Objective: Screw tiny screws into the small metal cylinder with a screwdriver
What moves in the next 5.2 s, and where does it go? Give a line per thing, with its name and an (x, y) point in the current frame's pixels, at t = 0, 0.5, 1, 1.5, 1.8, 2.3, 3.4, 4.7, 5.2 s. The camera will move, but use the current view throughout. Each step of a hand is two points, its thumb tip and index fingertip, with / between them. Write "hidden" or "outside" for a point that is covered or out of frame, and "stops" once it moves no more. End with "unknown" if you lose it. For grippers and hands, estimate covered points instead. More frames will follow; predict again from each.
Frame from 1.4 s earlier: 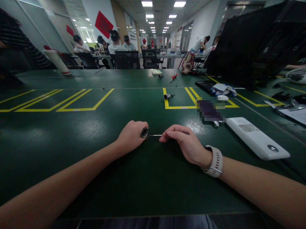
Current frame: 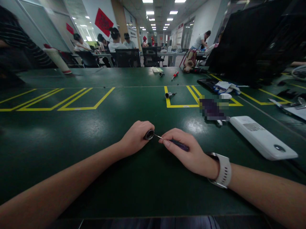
purple-handled screwdriver: (174, 142) (167, 134) (165, 134) (163, 134) (162, 133) (164, 133) (177, 134) (177, 138) (164, 133)
right hand: (165, 142)/(159, 144) (170, 131)/(164, 137) (170, 129)/(165, 134) (168, 132)/(163, 137) (169, 129)/(165, 133) (171, 129)/(167, 135) (167, 133)/(163, 138) (166, 138)/(160, 144) (168, 132)/(163, 138)

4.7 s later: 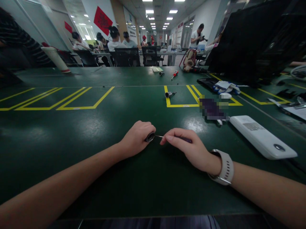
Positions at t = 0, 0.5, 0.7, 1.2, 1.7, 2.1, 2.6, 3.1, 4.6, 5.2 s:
small metal cylinder: (150, 137) (149, 134) (150, 137) (147, 131) (134, 119) (133, 102) (129, 103) (131, 104) (137, 105) (135, 112)
purple-handled screwdriver: (178, 138) (164, 133) (164, 135) (162, 133) (163, 135) (138, 117) (138, 114) (140, 114) (166, 104) (165, 110)
left hand: (150, 136)/(152, 137) (149, 134)/(151, 135) (150, 134)/(151, 138) (147, 132)/(149, 133) (140, 120)/(137, 120) (138, 101)/(134, 102) (136, 101)/(132, 103) (139, 102)/(135, 104) (145, 110)/(141, 103) (135, 113)/(138, 104)
right hand: (166, 138)/(161, 144) (169, 132)/(164, 138) (167, 134)/(162, 140) (169, 130)/(166, 134) (159, 141)/(155, 132) (140, 129)/(135, 127) (145, 124)/(139, 122) (146, 124)/(139, 121) (155, 100)/(158, 109) (153, 107)/(156, 116)

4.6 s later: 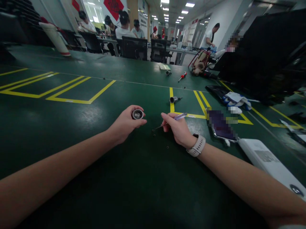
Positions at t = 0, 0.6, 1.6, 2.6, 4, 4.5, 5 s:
small metal cylinder: (138, 114) (134, 125) (137, 127) (140, 131) (143, 133) (142, 131) (141, 131)
purple-handled screwdriver: (174, 119) (172, 128) (170, 144) (173, 135) (176, 126) (170, 124) (172, 142)
left hand: (146, 122)/(143, 112) (134, 126)/(139, 115) (139, 131)/(141, 121) (144, 137)/(147, 126) (147, 139)/(147, 125) (146, 137)/(145, 124) (145, 136)/(144, 124)
right hand: (161, 113)/(163, 124) (157, 122)/(159, 133) (157, 142)/(150, 142) (155, 130)/(158, 138) (159, 128)/(161, 133) (157, 129)/(158, 135) (154, 137)/(154, 141)

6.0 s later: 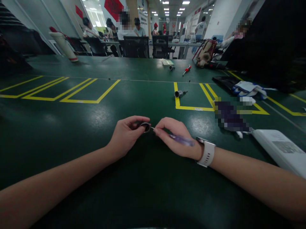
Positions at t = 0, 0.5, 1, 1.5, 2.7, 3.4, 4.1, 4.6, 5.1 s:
small metal cylinder: (145, 127) (144, 126) (145, 124) (148, 124) (146, 128) (145, 123) (147, 120) (151, 124) (151, 127)
purple-handled screwdriver: (175, 137) (176, 125) (172, 126) (178, 132) (168, 153) (186, 115) (183, 116) (185, 124) (178, 136)
left hand: (149, 128)/(150, 121) (150, 127)/(148, 119) (151, 128)/(149, 118) (151, 127)/(150, 117) (149, 126)/(152, 121) (150, 125)/(147, 117) (151, 126)/(145, 114) (152, 127)/(150, 117) (153, 131)/(152, 122)
right hand: (156, 131)/(157, 136) (158, 126)/(161, 134) (155, 128)/(157, 134) (158, 129)/(157, 131) (153, 141)/(150, 140) (179, 127)/(181, 130) (172, 131)/(174, 133) (164, 124)/(164, 126) (159, 131)/(158, 134)

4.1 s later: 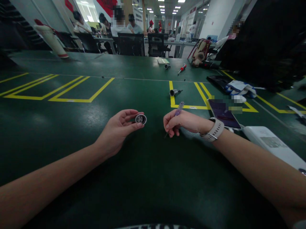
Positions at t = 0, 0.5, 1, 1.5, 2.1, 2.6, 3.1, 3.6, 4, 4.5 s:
small metal cylinder: (141, 119) (144, 122) (144, 125) (142, 128) stops
purple-handled screwdriver: (176, 114) (177, 122) (171, 134) (168, 139) (167, 141) (162, 148) (164, 145) stops
left hand: (144, 124)/(139, 113) (145, 126)/(144, 116) (146, 129)/(145, 120) stops
right hand: (165, 129)/(167, 131) (156, 122)/(156, 124) (152, 130)/(151, 133) (149, 133)/(149, 135) (149, 135)/(146, 137) (149, 141)/(145, 139) (150, 143)/(143, 140) stops

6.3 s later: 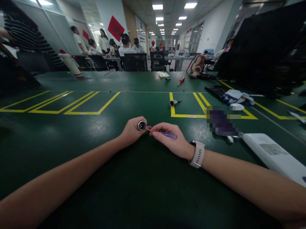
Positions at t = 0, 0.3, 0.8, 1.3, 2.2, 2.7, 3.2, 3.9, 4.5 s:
small metal cylinder: (142, 125) (140, 126) (140, 126) (140, 127) (144, 130) (145, 129) (144, 130) (145, 132) (146, 133)
purple-handled screwdriver: (164, 134) (164, 133) (153, 129) (151, 128) (158, 130) (165, 135) (156, 129) (156, 129) (163, 137)
left hand: (150, 128)/(145, 128) (148, 126)/(143, 129) (148, 125)/(143, 128) (149, 129)/(145, 130) (151, 130)/(146, 132) (150, 130)/(147, 132) (147, 131)/(146, 133) stops
right hand: (153, 135)/(150, 133) (153, 133)/(146, 132) (156, 128)/(149, 127) (157, 127)/(149, 127) (163, 125)/(158, 129) (156, 133)/(149, 136) (162, 124)/(155, 128) (162, 124)/(156, 131) (153, 136)/(152, 142)

